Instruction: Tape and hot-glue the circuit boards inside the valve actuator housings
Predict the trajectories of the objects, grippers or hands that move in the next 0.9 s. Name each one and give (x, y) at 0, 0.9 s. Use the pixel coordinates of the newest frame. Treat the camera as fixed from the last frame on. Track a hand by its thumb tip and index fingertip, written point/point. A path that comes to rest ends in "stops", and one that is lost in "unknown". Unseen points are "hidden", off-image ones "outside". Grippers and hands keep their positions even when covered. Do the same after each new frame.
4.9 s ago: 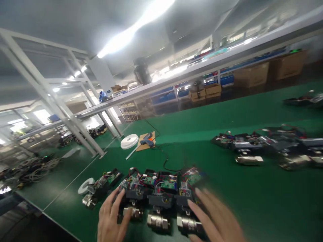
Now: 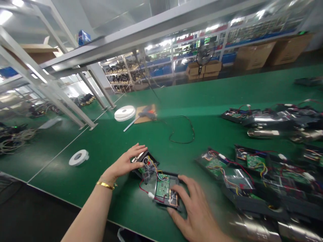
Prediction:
valve actuator with open black housing: (156, 179) (150, 181)
left hand: (144, 166)/(146, 150) (156, 215)/(147, 195)
right hand: (173, 207)/(172, 191) (166, 211)/(157, 214)

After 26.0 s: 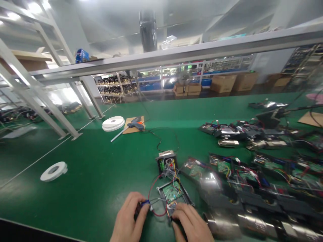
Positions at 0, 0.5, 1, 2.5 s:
valve actuator with open black housing: (171, 182) (172, 180) (166, 176) (166, 176)
small blue battery pack: (141, 206) (155, 199) (149, 207) hidden
left hand: (147, 204)/(148, 204) (156, 191)/(158, 194) (159, 211)/(157, 205) (108, 154)/(105, 153)
right hand: (179, 220)/(172, 220) (160, 209)/(156, 212) (174, 184)/(173, 187) unknown

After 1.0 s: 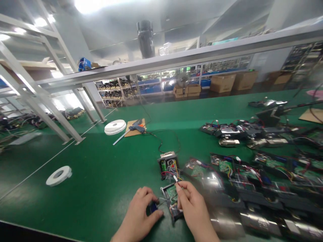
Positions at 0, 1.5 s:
left hand: (162, 212)/(160, 206) (110, 157)/(108, 156)

